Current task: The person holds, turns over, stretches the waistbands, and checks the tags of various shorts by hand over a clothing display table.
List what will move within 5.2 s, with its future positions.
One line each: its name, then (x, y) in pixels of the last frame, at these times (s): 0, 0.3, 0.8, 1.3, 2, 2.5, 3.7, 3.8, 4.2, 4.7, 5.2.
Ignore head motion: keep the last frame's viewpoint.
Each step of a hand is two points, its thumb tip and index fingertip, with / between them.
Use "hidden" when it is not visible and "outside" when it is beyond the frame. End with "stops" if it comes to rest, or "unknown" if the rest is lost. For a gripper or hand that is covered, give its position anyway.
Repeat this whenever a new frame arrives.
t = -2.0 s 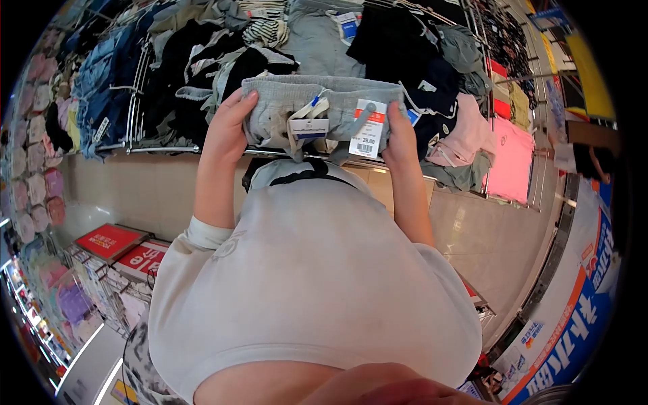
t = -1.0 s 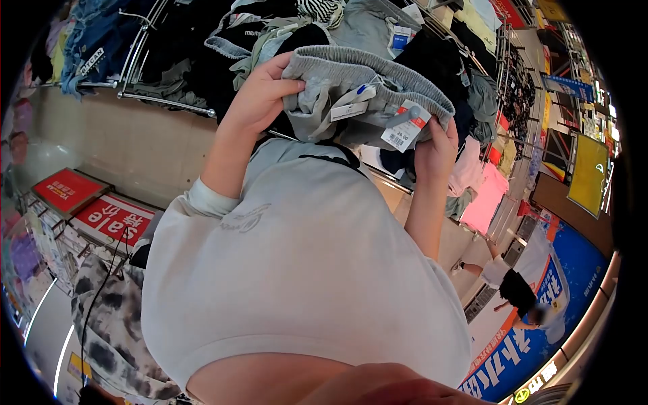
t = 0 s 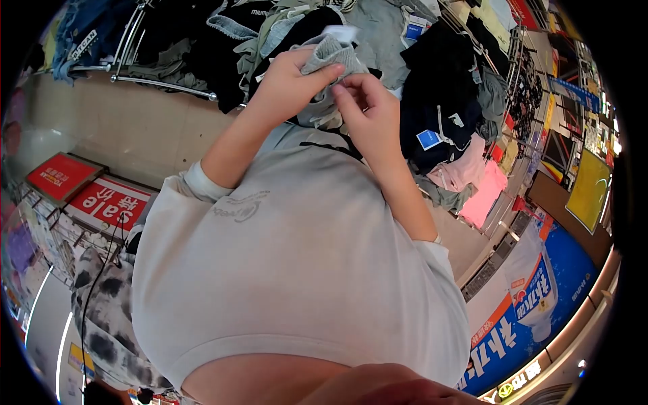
light heather-gray shorts: (329, 76) (332, 79) (338, 83) (340, 87) (333, 84) (330, 83) (327, 85) (327, 84) (326, 85) (327, 85) (325, 79)
left hand: (340, 72)/(342, 66) (345, 76)/(346, 72) (351, 76)/(355, 79) (344, 77)/(347, 73) (338, 72)/(342, 74) (333, 80)/(336, 81) (324, 80)/(327, 78) stops
right hand: (336, 92)/(340, 88) (353, 96)/(348, 97) (365, 97)/(355, 99) (359, 99)/(358, 97) (351, 97)/(346, 97) (339, 108)/(335, 104) (333, 97)/(333, 92) (332, 100)/(333, 93) (329, 105)/(329, 103) (337, 105)/(335, 106) (337, 92)/(331, 91)

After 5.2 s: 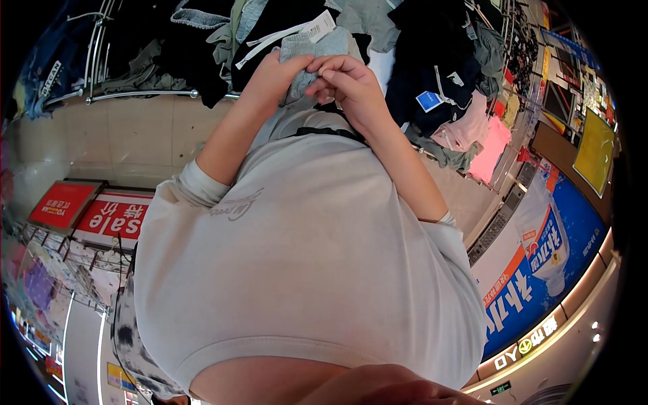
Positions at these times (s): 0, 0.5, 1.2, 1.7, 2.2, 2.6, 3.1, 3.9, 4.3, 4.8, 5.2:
light heather-gray shorts: (312, 59) (310, 66) (333, 83) (327, 92) (324, 99) (351, 111) (385, 183) (395, 202) (402, 206) (393, 194) (418, 186)
left hand: (309, 57)/(314, 57) (315, 66)/(328, 58) (337, 85)/(339, 85) (330, 84)/(333, 84) (322, 80)/(330, 79) (353, 90)/(358, 84) (389, 150)/(401, 147) (402, 180)/(412, 169) (413, 191)/(419, 174) (409, 185)/(424, 165) (432, 157)/(456, 144)
right hand: (328, 72)/(321, 72) (328, 83)/(325, 85) (341, 106)/(336, 106) (344, 116)/(340, 116) (379, 115)/(375, 115) (385, 146)/(381, 140) (387, 147)/(391, 125) (413, 199)/(415, 189) (424, 198)/(424, 188) (425, 176)/(428, 165) (427, 192)/(463, 168)

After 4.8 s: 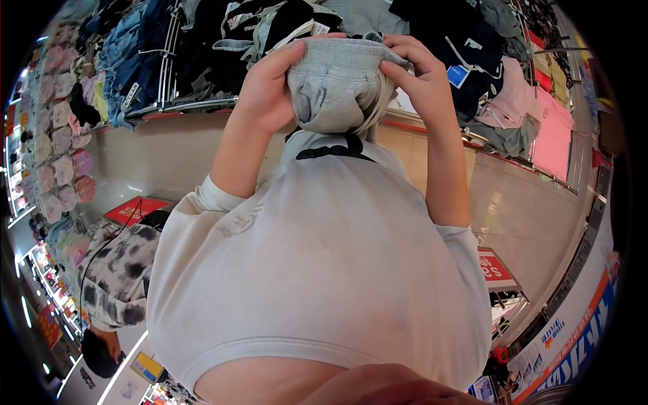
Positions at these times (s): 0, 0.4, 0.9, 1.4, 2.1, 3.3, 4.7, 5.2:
light heather-gray shorts: (341, 84) (323, 42) (326, 38) (341, 36) (300, 20) outside (371, 60) (310, 25)
left hand: (301, 38)/(342, 37) (293, 5)/outside (252, 11)/outside (270, 23)/(294, 21) (214, 4)/outside (332, 28)/outside (365, 75)/(369, 66) (295, 12)/outside
right hand: (383, 67)/(385, 58) (341, 46)/(362, 9) (389, 11)/outside (437, 11)/outside (416, 18)/(398, 5) outside (391, 46)/(384, 44) (407, 48)/(401, 50)

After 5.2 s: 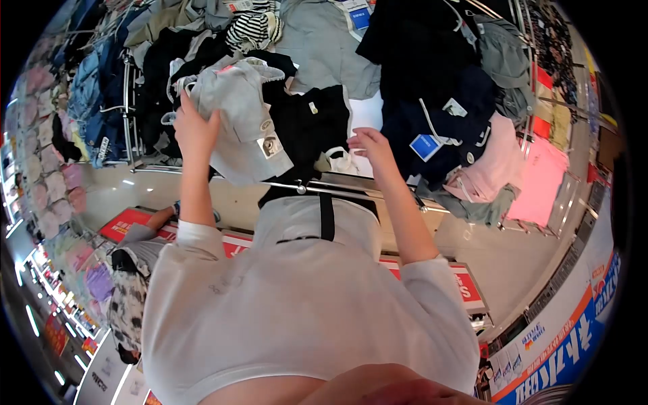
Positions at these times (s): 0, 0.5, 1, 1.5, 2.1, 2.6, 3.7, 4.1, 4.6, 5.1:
light heather-gray shorts: (241, 119) (227, 114) stops
gray-green ribbed-waist shorts: (326, 49) (326, 49) (323, 22) (347, 129) (344, 217) (317, 210) (299, 203) (283, 198) (245, 210) (235, 221)
left hand: (219, 113)/(196, 97) (348, 189)/(348, 158) (332, 149)/(328, 121) (332, 186)/(343, 145) (336, 287)/(363, 248) (279, 279)/(301, 224) (262, 276)/(283, 229) (246, 267)/(266, 223) (204, 268)/(218, 238) (224, 278)/(234, 248)
right hand: (359, 134)/(354, 132) (338, 14)/outside (340, 41)/(342, 42) (361, 202)/(363, 196) (415, 347)/(418, 360) outside outside outside (282, 290)/(277, 282) (226, 294)/(205, 290)

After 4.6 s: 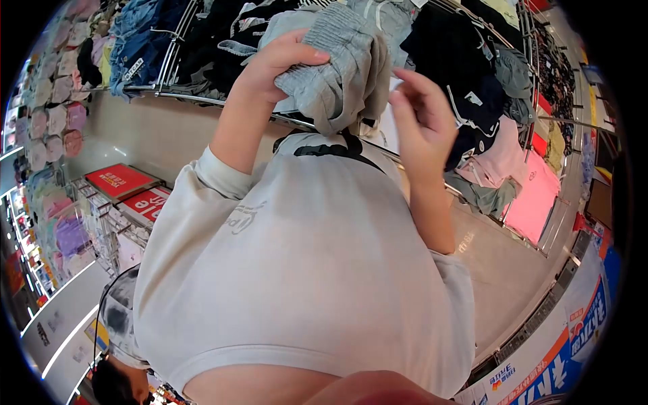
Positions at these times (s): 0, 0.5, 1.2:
gray-green ribbed-waist shorts: (336, 69) (307, 76) (346, 80)
left hand: (320, 54)/(344, 39) (320, 87)/(342, 64) (299, 73)/(300, 31)
right hand: (391, 96)/(397, 74) (298, 124)/(308, 74) (429, 65)/(405, 43)

